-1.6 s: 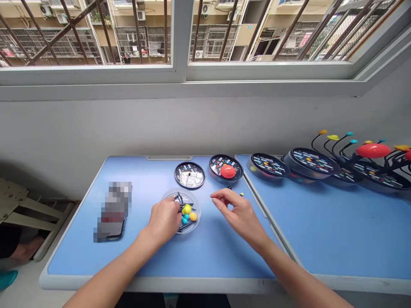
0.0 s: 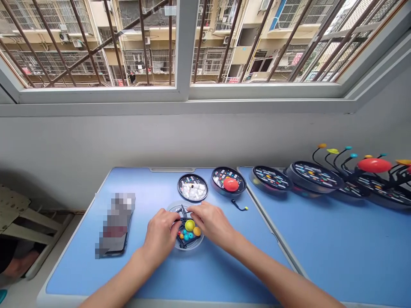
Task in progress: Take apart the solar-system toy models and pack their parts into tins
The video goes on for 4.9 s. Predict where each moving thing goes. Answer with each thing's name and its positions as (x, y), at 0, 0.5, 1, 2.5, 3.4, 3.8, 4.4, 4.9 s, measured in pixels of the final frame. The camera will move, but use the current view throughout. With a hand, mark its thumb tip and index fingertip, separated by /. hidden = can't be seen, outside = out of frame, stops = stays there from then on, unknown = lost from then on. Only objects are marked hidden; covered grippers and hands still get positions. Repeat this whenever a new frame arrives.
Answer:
curved black arm with ring end: (238, 207) (236, 205) (237, 206) (189, 215) (204, 203) (195, 215) (195, 220) (193, 220)
tiny yellow planet ball: (246, 208) hidden hidden (201, 217) (213, 211) (205, 215) (205, 223) (199, 227)
left hand: (176, 222)/(182, 223) (163, 225)/(168, 224) (169, 239)/(175, 235) (192, 225)/(193, 225) (178, 209)/(183, 209) (189, 220)/(190, 217) (194, 223)/(197, 227) (193, 224)/(191, 235)
right hand: (194, 213)/(186, 213) (239, 209)/(235, 210) (242, 212)/(237, 208) (193, 220)/(196, 227) (205, 209)/(206, 216) (196, 221)/(198, 226) (194, 229)/(198, 231) (198, 224)/(196, 231)

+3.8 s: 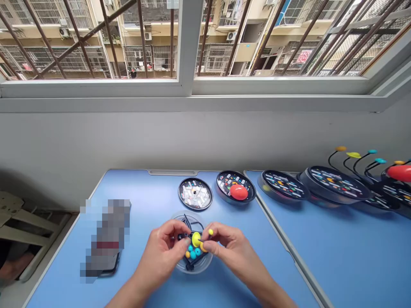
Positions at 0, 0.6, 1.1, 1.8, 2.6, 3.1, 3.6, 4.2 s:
curved black arm with ring end: (201, 241) (200, 249) (197, 248) (188, 231) hidden hidden hidden hidden
tiny yellow planet ball: (211, 232) (211, 244) (203, 248) (202, 236) (200, 226) stops
left hand: (192, 239)/(192, 235) (198, 245)/(201, 250) (197, 246)/(194, 259) (182, 238)/(188, 243) (181, 242)/(187, 246) (184, 239)/(189, 242) (169, 220)/(169, 219) (172, 221)/(175, 222)
right hand: (200, 241)/(203, 246) (198, 255)/(202, 254) (203, 246)/(200, 254) (207, 228)/(197, 229) (213, 218)/(208, 221) (214, 217)/(209, 220) (213, 218)/(209, 222) (241, 195)/(242, 184)

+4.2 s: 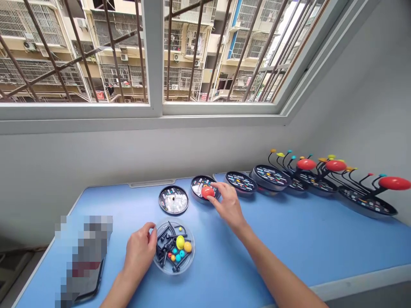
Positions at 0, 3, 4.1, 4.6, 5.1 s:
red sun half-shell with stem: (207, 194) outside outside outside outside
red sun half-shell: (209, 190) outside hidden outside outside
left hand: (153, 229)/(157, 230) outside outside outside unknown
right hand: (209, 195)/(208, 186) outside unknown

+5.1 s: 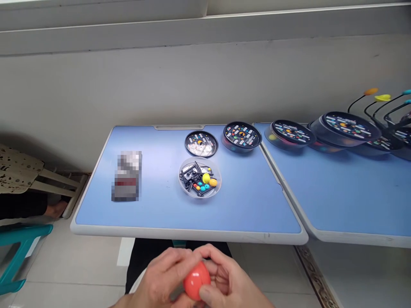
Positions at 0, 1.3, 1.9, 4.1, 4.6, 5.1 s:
red sun half-shell with stem: (193, 283) (187, 295) (186, 296) outside outside (188, 290)
red sun half-shell: (202, 277) hidden (201, 297) outside outside (214, 288)

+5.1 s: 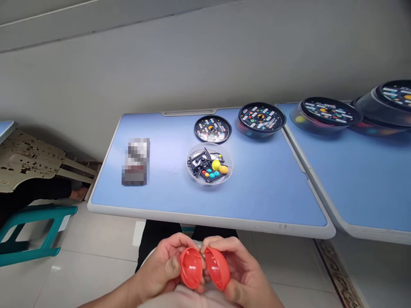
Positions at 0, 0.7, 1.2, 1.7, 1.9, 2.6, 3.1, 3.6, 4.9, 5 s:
red sun half-shell with stem: (191, 267) (192, 241) (192, 236) (191, 235) (189, 236) (187, 244) (185, 247) (186, 243) (184, 255) (183, 255)
red sun half-shell: (218, 268) (219, 245) (219, 236) (215, 238) (214, 241) (215, 243) (213, 241) (214, 240) (207, 246) (206, 247)
left hand: (178, 257)/(197, 252) (179, 234)/(194, 219) (186, 236)/(195, 219) (187, 240)/(193, 220) (185, 243)/(193, 223) (180, 257)/(190, 227) (177, 259)/(190, 230) (177, 256)/(189, 222) (181, 294)/(187, 235) (181, 295)/(187, 235)
right hand: (235, 295)/(211, 254) (240, 276)/(215, 230) (237, 266)/(217, 221) (224, 256)/(214, 224) (227, 261)/(216, 226) (229, 259)/(216, 227) (227, 253)/(213, 223) (228, 254)/(215, 223) (211, 268)/(212, 242) (211, 267)/(211, 245)

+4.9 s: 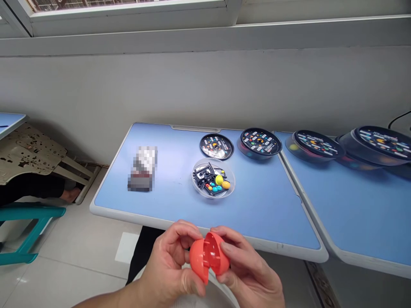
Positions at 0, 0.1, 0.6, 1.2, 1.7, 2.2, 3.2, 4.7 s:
red sun half-shell with stem: (199, 259) (198, 259) (196, 254) (195, 256) (194, 257) (195, 255) (194, 246) (193, 242)
red sun half-shell: (218, 253) (217, 254) (220, 256) (220, 258) (217, 257) (217, 257) (225, 245) (217, 248)
left hand: (200, 293)/(200, 241) (199, 294)/(199, 241) (192, 279)/(197, 238) (193, 283)/(197, 239) (194, 285)/(196, 240) (194, 279)/(197, 238) (182, 243)/(197, 222) (190, 252)/(195, 225)
right hand: (221, 275)/(223, 249) (220, 275)/(223, 251) (227, 276)/(227, 249) (228, 280)/(223, 244) (226, 279)/(218, 241) (229, 280)/(218, 241) (245, 248)/(225, 223) (224, 267)/(219, 232)

